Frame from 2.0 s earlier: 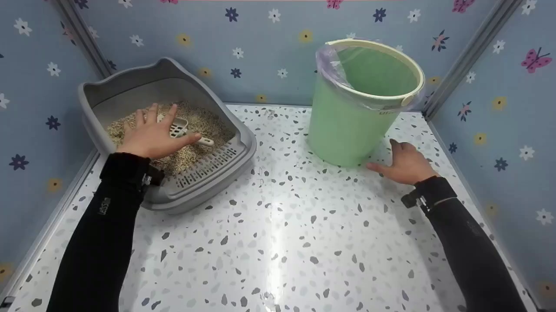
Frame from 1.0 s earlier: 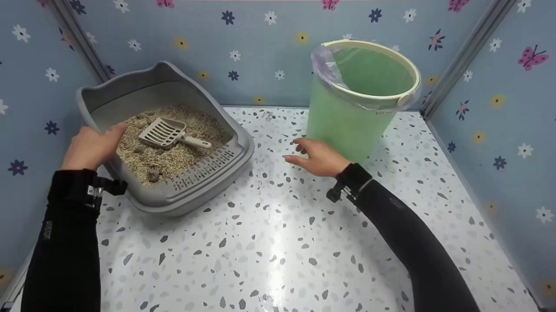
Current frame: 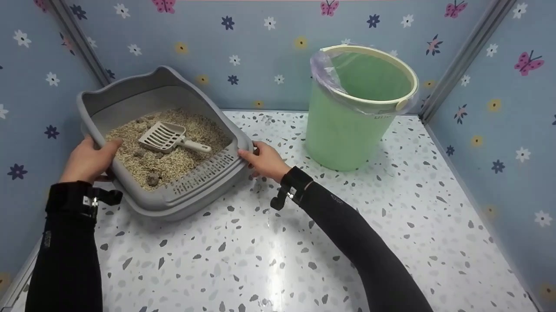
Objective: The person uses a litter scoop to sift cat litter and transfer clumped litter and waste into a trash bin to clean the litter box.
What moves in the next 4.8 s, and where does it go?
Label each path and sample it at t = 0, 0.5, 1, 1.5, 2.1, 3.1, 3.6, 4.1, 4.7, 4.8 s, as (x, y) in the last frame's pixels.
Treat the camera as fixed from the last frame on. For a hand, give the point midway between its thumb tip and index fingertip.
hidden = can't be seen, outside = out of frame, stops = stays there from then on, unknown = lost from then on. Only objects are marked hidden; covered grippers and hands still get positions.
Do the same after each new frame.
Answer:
gray litter box: (165, 146) (167, 145) (189, 147) (211, 150) (230, 151) (244, 155) (248, 157) (253, 159) (258, 160) (258, 160)
left hand: (101, 131) (100, 128) (127, 124) (150, 124) (170, 123) (182, 126) (188, 126) (193, 127) (201, 126) (201, 125)
right hand: (235, 145) (234, 151) (256, 160) (274, 164) (289, 168) (302, 178) (305, 182) (307, 190) (309, 199) (308, 198)

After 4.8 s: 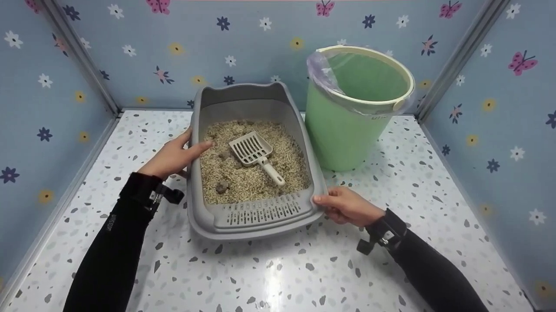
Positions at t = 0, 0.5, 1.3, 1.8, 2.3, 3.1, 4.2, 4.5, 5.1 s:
beige slotted litter scoop: (255, 153) (255, 153) (255, 153) (253, 152) (252, 152) (254, 149) (260, 186) (255, 183) (231, 181)
gray-brown litter clump: (222, 187) (222, 187) (222, 187) (222, 187) (222, 187) (222, 187) (222, 187) (222, 187) (211, 182)
left hand: (197, 127) (193, 129) (190, 141) stops
right hand: (305, 199) (316, 198) (269, 161) (260, 166) (266, 171) (270, 150) (269, 168) (265, 169) (246, 172)

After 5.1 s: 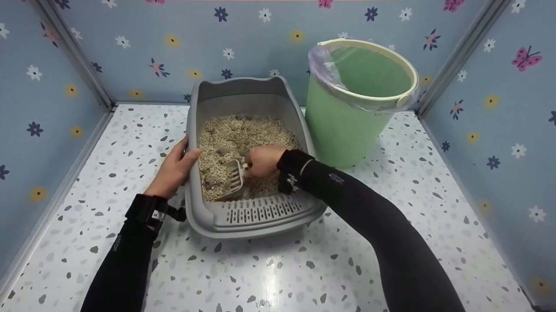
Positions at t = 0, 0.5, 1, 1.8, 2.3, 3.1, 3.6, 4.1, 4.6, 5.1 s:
beige slotted litter scoop: (230, 178) (225, 177) (226, 171) (239, 143) (258, 144) (261, 131) (268, 140) (274, 143) (280, 146) (278, 141)
gray-brown litter clump: (211, 180) (208, 178) (209, 172) (226, 136) (246, 133) (261, 131) (268, 136) (279, 141) (293, 143) (291, 137)
right hand: (245, 169) (244, 165) (250, 161) (265, 145) (281, 155) (281, 149) (285, 157) (290, 156) (297, 158) (294, 153)

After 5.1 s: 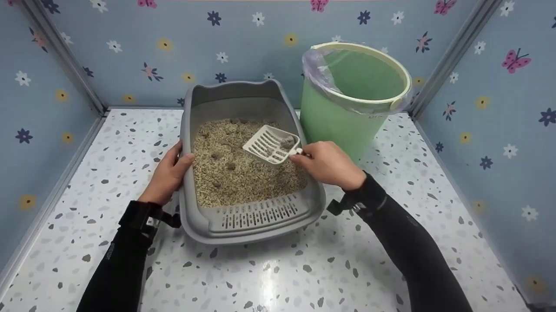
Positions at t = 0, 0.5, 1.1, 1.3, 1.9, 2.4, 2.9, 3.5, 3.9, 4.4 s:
beige slotted litter scoop: (275, 146) (269, 135) (278, 145) (280, 138) (300, 89) (327, 66) (352, 62) (357, 64) (351, 65) (353, 51)
gray-brown litter clump: (288, 142) (277, 139) (280, 151) (281, 144) (300, 96) (326, 72) (349, 66) (352, 79) (353, 83) hidden
right hand: (291, 158) (287, 157) (298, 159) (301, 153) (323, 110) (348, 89) (358, 81) (364, 81) (364, 75) (367, 66)

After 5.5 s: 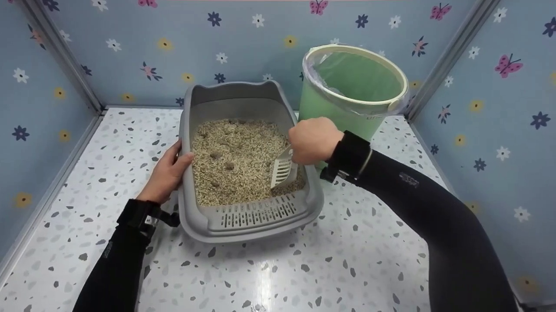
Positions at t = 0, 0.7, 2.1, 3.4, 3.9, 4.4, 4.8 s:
beige slotted litter scoop: (284, 170) (286, 173) (236, 172) (220, 168) (220, 169) (220, 170) (218, 174)
right hand: (298, 148) (292, 146) (250, 165) (237, 167) stops

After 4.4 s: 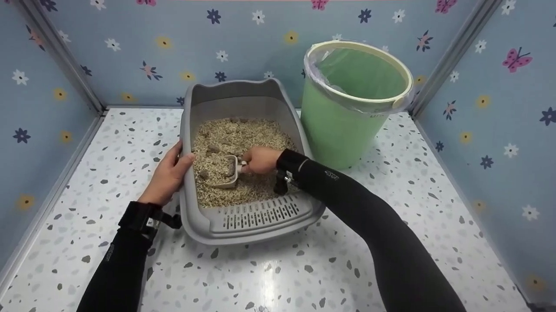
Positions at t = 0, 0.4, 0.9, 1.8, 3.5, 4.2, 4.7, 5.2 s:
beige slotted litter scoop: (222, 171) (219, 174) (222, 162) (250, 143) hidden (266, 140) (261, 139) (258, 131)
small brown litter clump: (203, 174) (201, 177) (207, 161) (235, 137) hidden (282, 140) (269, 145) (266, 138)
right hand: (242, 166) (240, 168) (245, 163) (271, 154) unknown

